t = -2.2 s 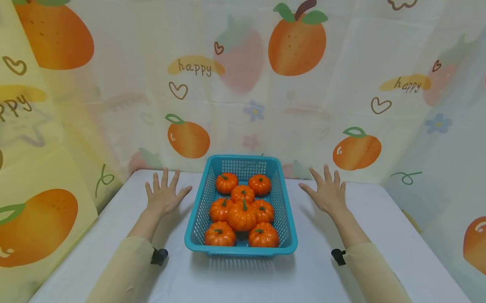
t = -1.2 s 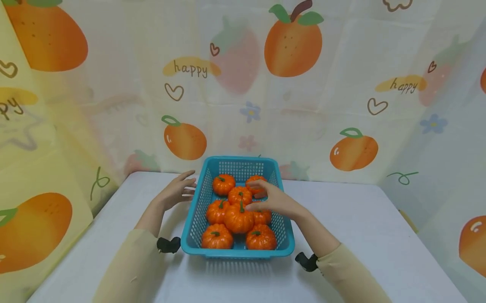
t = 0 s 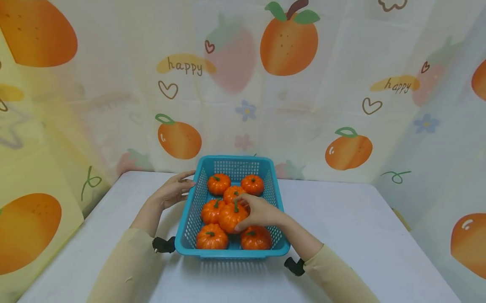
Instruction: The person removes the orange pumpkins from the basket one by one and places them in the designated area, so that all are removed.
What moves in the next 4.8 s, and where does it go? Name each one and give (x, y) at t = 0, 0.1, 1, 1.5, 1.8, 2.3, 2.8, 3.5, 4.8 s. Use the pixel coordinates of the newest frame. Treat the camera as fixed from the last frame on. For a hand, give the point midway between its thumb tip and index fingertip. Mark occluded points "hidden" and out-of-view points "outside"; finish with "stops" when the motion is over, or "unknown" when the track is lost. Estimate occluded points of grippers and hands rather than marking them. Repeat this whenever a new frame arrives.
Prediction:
small orange pumpkin: (233, 217) (233, 217) (247, 188) (267, 170) (281, 165) (291, 169) (295, 175) (294, 181) (291, 182)
right hand: (229, 214) (229, 213) (242, 185) (264, 167) (279, 161) (289, 165) (292, 173) (292, 178) (289, 159)

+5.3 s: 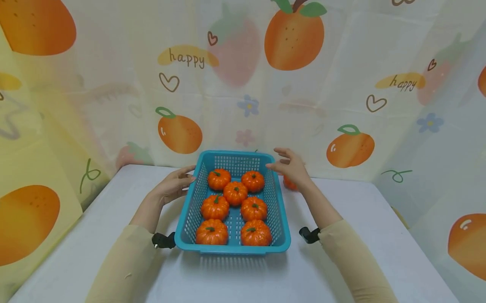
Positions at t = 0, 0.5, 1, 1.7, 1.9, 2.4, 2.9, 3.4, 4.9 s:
small orange pumpkin: (212, 233) (212, 233) (212, 233) (212, 233) (212, 233) (212, 233) (214, 232) (216, 229) (276, 159)
right hand: (266, 157) (235, 178) (215, 203) (207, 224) (206, 231) (206, 233) (207, 232) (212, 226) (274, 155)

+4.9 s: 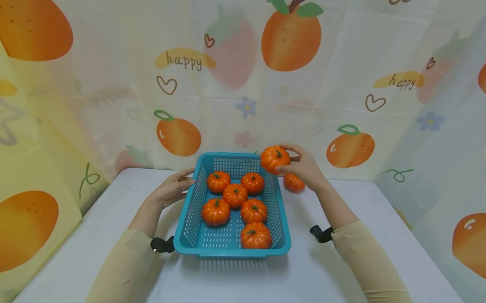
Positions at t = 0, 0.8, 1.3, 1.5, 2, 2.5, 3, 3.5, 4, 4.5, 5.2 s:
small orange pumpkin: (275, 160) (314, 162) (321, 173) (320, 176) (317, 180) stops
right hand: (273, 157) (314, 158) (320, 168) (319, 172) (316, 177) (316, 177) (319, 176) (315, 161) (282, 165) (255, 194) (241, 233)

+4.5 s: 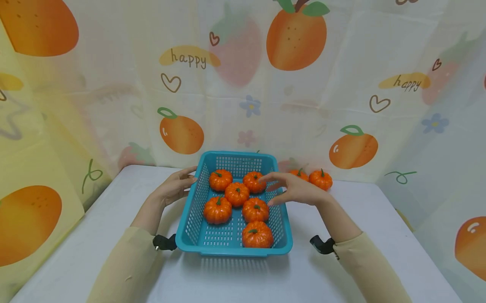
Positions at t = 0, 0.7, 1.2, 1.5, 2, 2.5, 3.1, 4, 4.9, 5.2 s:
small orange pumpkin: (257, 235) (257, 235) (255, 236) (254, 236) (253, 225) (262, 199) (281, 179) (323, 164) (349, 173) (346, 177)
right hand: (258, 193) (243, 231) (246, 242) (247, 242) (245, 227) (255, 198) (275, 174) (321, 159) (348, 172) (345, 175)

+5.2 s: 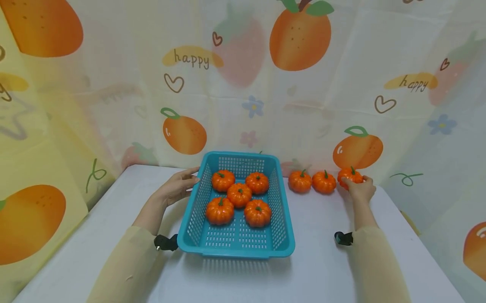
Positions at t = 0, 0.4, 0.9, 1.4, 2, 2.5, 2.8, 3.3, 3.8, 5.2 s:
right hand: (350, 177) (349, 181) (348, 183) (349, 183) (350, 180) (346, 171) (333, 164) (306, 160) (275, 170) (243, 213)

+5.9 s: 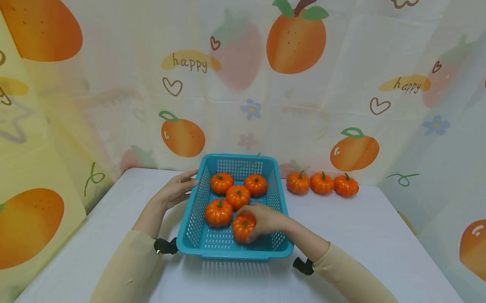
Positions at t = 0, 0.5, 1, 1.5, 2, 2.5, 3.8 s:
small orange pumpkin: (245, 227) (243, 216) (252, 192) (268, 175) (288, 163) (304, 161) (371, 169)
right hand: (238, 228) (238, 213) (246, 191) (264, 172) (285, 160) (303, 158) (368, 168)

